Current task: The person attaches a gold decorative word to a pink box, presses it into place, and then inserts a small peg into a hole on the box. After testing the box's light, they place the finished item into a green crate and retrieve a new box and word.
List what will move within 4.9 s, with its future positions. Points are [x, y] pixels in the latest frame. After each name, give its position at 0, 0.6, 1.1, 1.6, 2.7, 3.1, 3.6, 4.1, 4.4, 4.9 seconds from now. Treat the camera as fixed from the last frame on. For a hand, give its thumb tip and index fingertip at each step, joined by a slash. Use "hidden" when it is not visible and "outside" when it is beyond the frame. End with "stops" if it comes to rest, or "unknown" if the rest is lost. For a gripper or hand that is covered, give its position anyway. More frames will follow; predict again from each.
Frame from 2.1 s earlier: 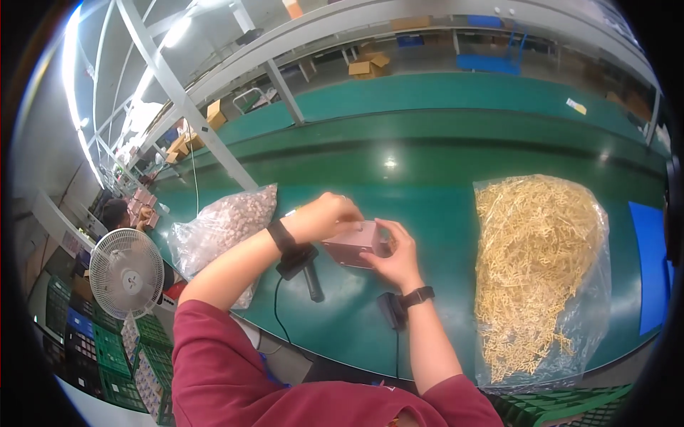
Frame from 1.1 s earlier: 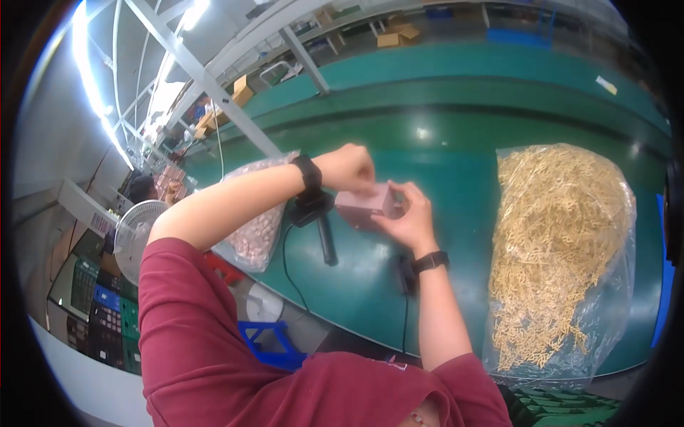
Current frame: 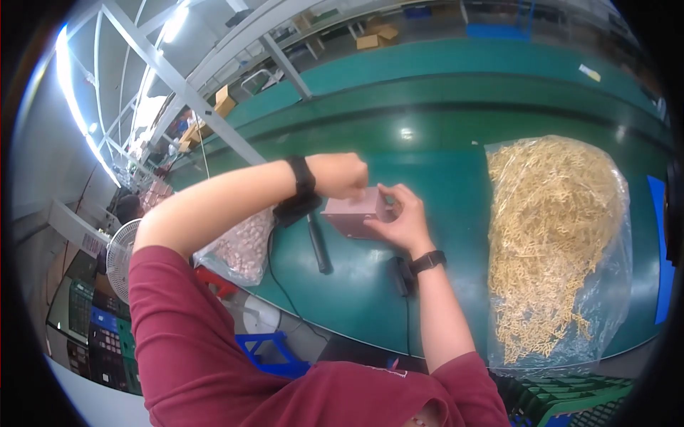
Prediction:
pink music box: [356, 212] [357, 213] [358, 215] [361, 216] [362, 217] [357, 215] [359, 216] [360, 213] [368, 202] [374, 205]
gold decorative word: hidden hidden hidden hidden hidden hidden hidden hidden [450, 171] [358, 210]
left hand: [362, 194]/[352, 192] [358, 193]/[349, 190] [363, 193]/[358, 187] [362, 195]/[359, 190] [368, 194]/[353, 192] [364, 184]/[349, 182] [361, 195]/[360, 191] [345, 228]/[342, 195] [356, 215]/[353, 176] [320, 211]/[316, 186]
right hand: [370, 218]/[379, 186] [368, 220]/[376, 187] [369, 221]/[376, 187] [371, 222]/[378, 187] [371, 223]/[379, 188] [370, 222]/[378, 188] [371, 223]/[378, 188] [384, 212]/[386, 186] [439, 177]/[448, 156] [355, 219]/[354, 200]

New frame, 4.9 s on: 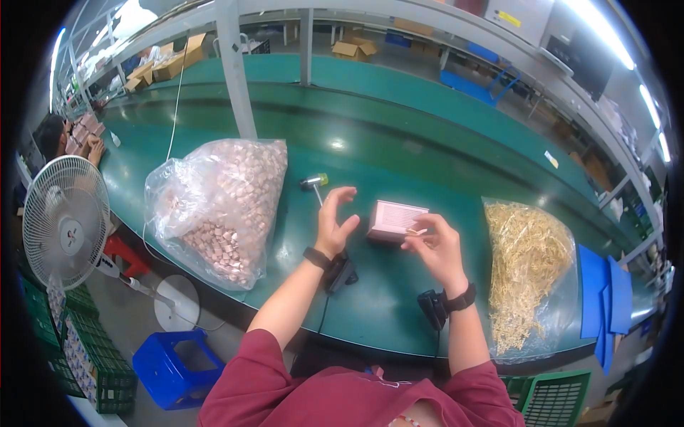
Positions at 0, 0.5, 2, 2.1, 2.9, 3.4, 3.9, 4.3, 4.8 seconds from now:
pink music box: [397, 223] [397, 223] [397, 226] [396, 226] [397, 227] [405, 224] [405, 228] [395, 241] [392, 241]
gold decorative word: [417, 232] hidden [408, 219] [407, 219] [407, 220] [410, 221] [404, 224] [396, 240] [395, 243]
right hand: [411, 239]/[415, 222] [401, 221]/[401, 216] [403, 211]/[407, 209] [403, 211]/[406, 210] [403, 211]/[407, 210] [415, 212]/[432, 196] [418, 225]/[418, 213] [410, 240]/[419, 215] [406, 244]/[422, 214]

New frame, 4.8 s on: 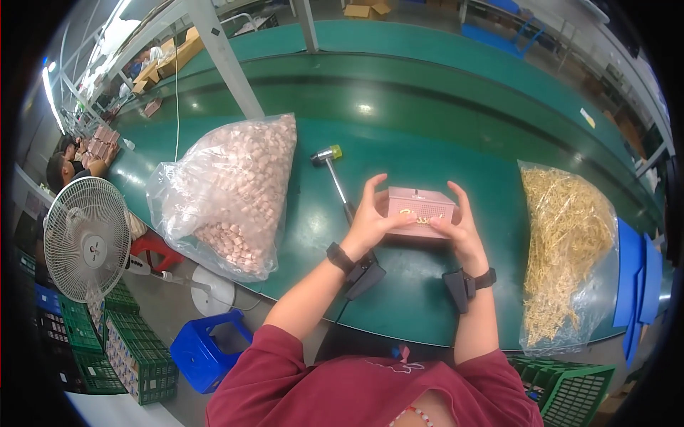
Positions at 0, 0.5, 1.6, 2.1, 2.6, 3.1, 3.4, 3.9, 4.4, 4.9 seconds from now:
pink music box: [418, 213] [418, 215] [417, 214] [417, 214] [415, 204] [412, 204] [419, 202] [407, 201] [436, 273] [524, 385]
small pink peg: hidden hidden hidden hidden [459, 195] [456, 193] [464, 193] [442, 187] [463, 236] hidden
gold decorative word: [420, 218] [419, 224] [418, 221] [417, 218] [417, 229] [416, 242] hidden hidden hidden hidden
left hand: [413, 217]/[387, 177] [405, 212]/[379, 169] [415, 222]/[387, 178] [411, 218]/[378, 175] [409, 253]/[369, 154] [408, 246]/[365, 156] [414, 245]/[371, 155] [390, 226]/[355, 154] [416, 306]/[415, 203] [485, 392]/[534, 384]
right hand: [431, 220]/[450, 182] [430, 217]/[449, 182] [420, 224]/[443, 184] [427, 222]/[446, 181] [430, 246]/[466, 180] [426, 251]/[461, 181] [430, 249]/[465, 181] [415, 223]/[439, 177] [484, 248]/[450, 245] [546, 383]/[542, 355]

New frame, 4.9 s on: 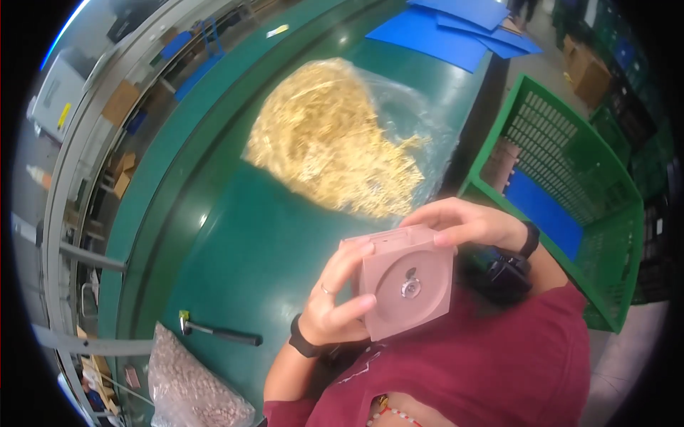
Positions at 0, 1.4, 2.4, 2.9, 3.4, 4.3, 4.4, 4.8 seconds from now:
pink music box: [404, 281] [516, 204] [486, 209] [482, 210] [471, 221] [482, 229] stops
pink music box: hidden [489, 188] [489, 188] [489, 188] [489, 188] [479, 210] stops
left hand: [391, 322]/[374, 297] [348, 318]/[327, 292] [347, 316]/[324, 292] stops
right hand: [427, 243]/[397, 230] [524, 216]/[531, 201] [485, 231]/[491, 216] [481, 232]/[488, 214] [475, 243]/[479, 232] [462, 225]/[461, 219] [463, 221]/[463, 216] [468, 218]/[469, 206]

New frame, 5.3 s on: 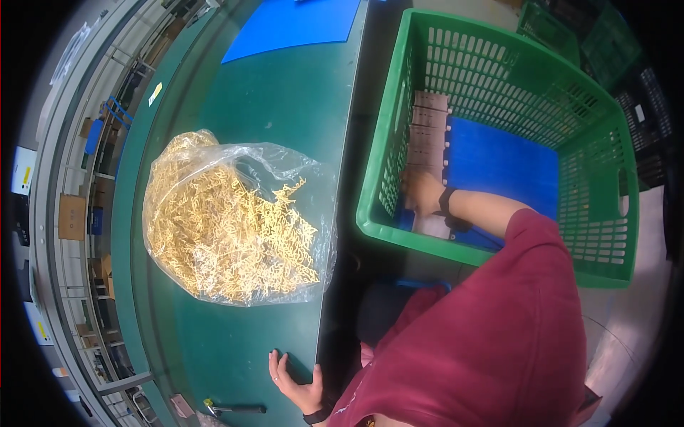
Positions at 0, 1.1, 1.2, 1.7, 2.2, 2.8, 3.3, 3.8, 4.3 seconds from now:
pink music box: [425, 162] [428, 172] [427, 171] [429, 173] [432, 170] [447, 178] [421, 174] stops
right hand: [416, 206]/[406, 189] [418, 163]/[411, 143] [417, 161]/[413, 141] [415, 161]/[406, 145] [418, 158]/[445, 129] [462, 197]/[456, 165] [426, 186]/[419, 168] [426, 201]/[416, 177] [422, 180]/[419, 174]

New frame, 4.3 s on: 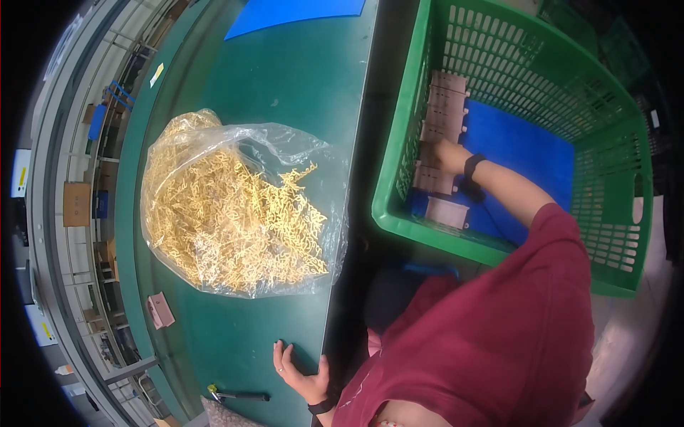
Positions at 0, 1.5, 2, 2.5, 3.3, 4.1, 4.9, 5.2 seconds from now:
pink music box: [446, 212] [447, 207] [471, 210] hidden hidden hidden hidden hidden
pink music box: [160, 311] [160, 311] [160, 311] [160, 311] [149, 214] [236, 418] [218, 363] [210, 367]
right hand: [436, 164]/[432, 158] [448, 212]/[441, 192] [466, 212]/[477, 200] [427, 194]/[429, 194] [569, 175]/[562, 130] [255, 383]/[219, 376] [231, 341]/[203, 313] [226, 341]/[197, 323]

